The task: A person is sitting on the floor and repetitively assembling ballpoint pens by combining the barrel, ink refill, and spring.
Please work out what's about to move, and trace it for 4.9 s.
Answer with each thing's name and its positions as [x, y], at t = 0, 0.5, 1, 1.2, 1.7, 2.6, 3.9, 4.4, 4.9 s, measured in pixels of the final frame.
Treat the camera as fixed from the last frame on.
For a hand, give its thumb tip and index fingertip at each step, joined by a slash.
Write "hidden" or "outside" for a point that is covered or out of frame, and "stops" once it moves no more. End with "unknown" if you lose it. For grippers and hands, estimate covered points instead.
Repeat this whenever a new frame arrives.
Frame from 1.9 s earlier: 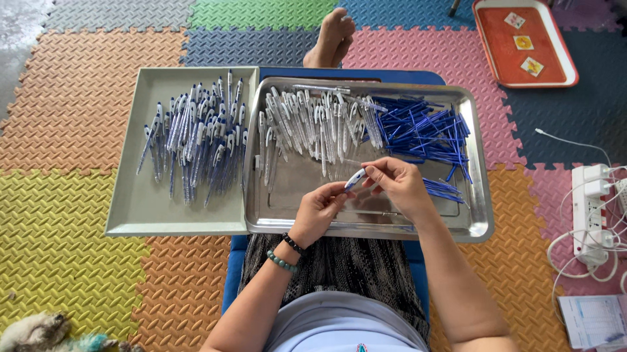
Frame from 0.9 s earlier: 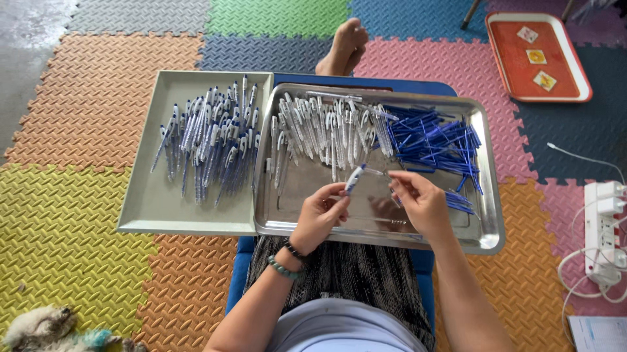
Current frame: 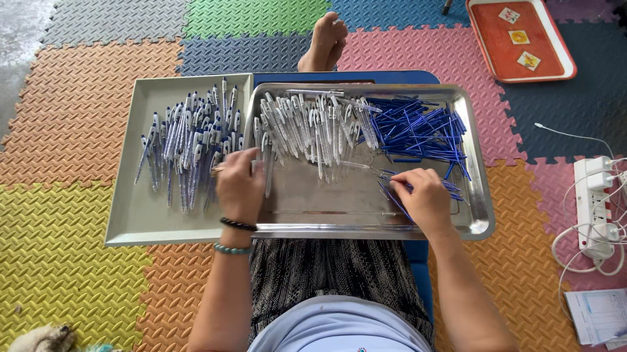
clear pen barrel with white clip: [267, 164] [266, 159] [271, 157] [279, 157] [337, 179] [355, 191] [341, 182] [332, 184] [344, 190]
blue ink refill: hidden hidden hidden hidden hidden hidden [407, 192] [365, 204] [392, 166]
small metal spring: hidden hidden hidden hidden [379, 173] [364, 171] hidden hidden hidden
left hand: [260, 164]/[257, 152] [269, 178]/[264, 167] [279, 180]/[266, 162] [300, 187]/[285, 158] [341, 196]/[343, 180] [347, 208]/[353, 194] [340, 201]/[343, 184] [342, 203]/[342, 196] [338, 198]/[347, 196]
right hand: [394, 184]/[394, 182] [384, 195]/[386, 192] [376, 202]/[376, 200] [378, 203]/[378, 200] [382, 186]/[382, 180] [366, 168]/[370, 163] [397, 197]/[400, 197] [361, 208]/[364, 205] [398, 163]/[402, 153]

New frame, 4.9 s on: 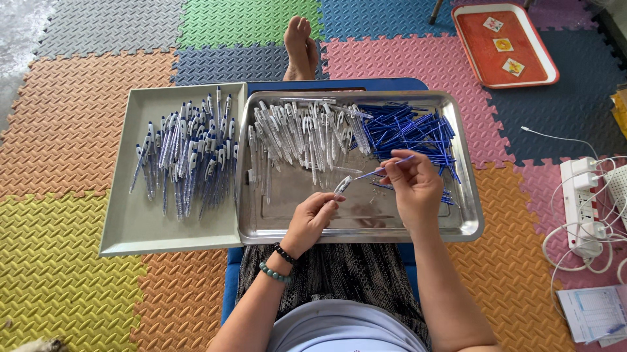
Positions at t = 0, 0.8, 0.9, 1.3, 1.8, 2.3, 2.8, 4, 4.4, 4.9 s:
clear pen barrel with white clip: [338, 193] [340, 196] [339, 194] [336, 193] [337, 194] [328, 192] [328, 193] [321, 191] [328, 194] [334, 196]
blue ink refill: [383, 168] [356, 167] [352, 167] [337, 191] [337, 195] [328, 197] [328, 198] hidden hidden hidden
blue pen plunger: hidden hidden hidden hidden hidden hidden hidden [342, 198] [359, 176] [360, 172]
left hand: [332, 201]/[341, 199] [338, 209]/[344, 195] [337, 208]/[344, 193] [336, 206]/[342, 191] [336, 206]/[342, 192] [329, 202]/[333, 186] [328, 201]/[333, 186] [332, 202]/[331, 198] [327, 196]/[337, 194] [331, 201]/[339, 196]
right hand: [389, 165]/[393, 155] [361, 154]/[370, 138] [355, 155]/[361, 143] [349, 164]/[344, 165] [348, 166]/[346, 166] [395, 170]/[396, 168] [418, 188]/[419, 184] [334, 203]/[336, 197] [360, 171]/[358, 169] [362, 166]/[362, 166]

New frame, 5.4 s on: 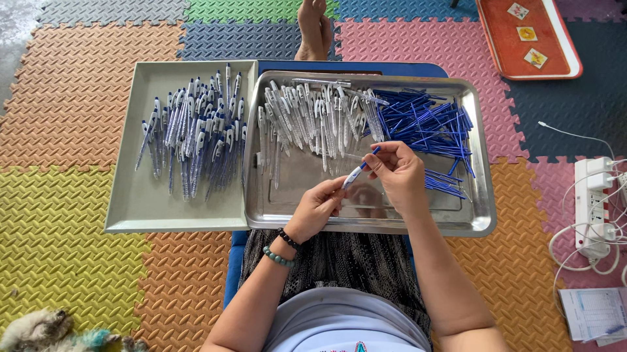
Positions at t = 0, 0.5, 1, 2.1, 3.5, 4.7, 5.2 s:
clear pen barrel with white clip: hidden hidden hidden hidden hidden [320, 176] [350, 181]
small metal spring: hidden hidden hidden hidden hidden [396, 175] [365, 162]
left hand: [342, 191]/[350, 177] [342, 190]/[350, 177] [342, 190]/[350, 177] [341, 189]/[346, 173] [237, 130]/[216, 110] [322, 189]/[321, 179] [347, 194]/[351, 182]
right hand: [366, 155]/[372, 149] [363, 157]/[367, 147] [371, 152]/[369, 151] [369, 160]/[371, 157] [391, 192]/[392, 192] [404, 176]/[404, 169] [366, 161]/[372, 155]

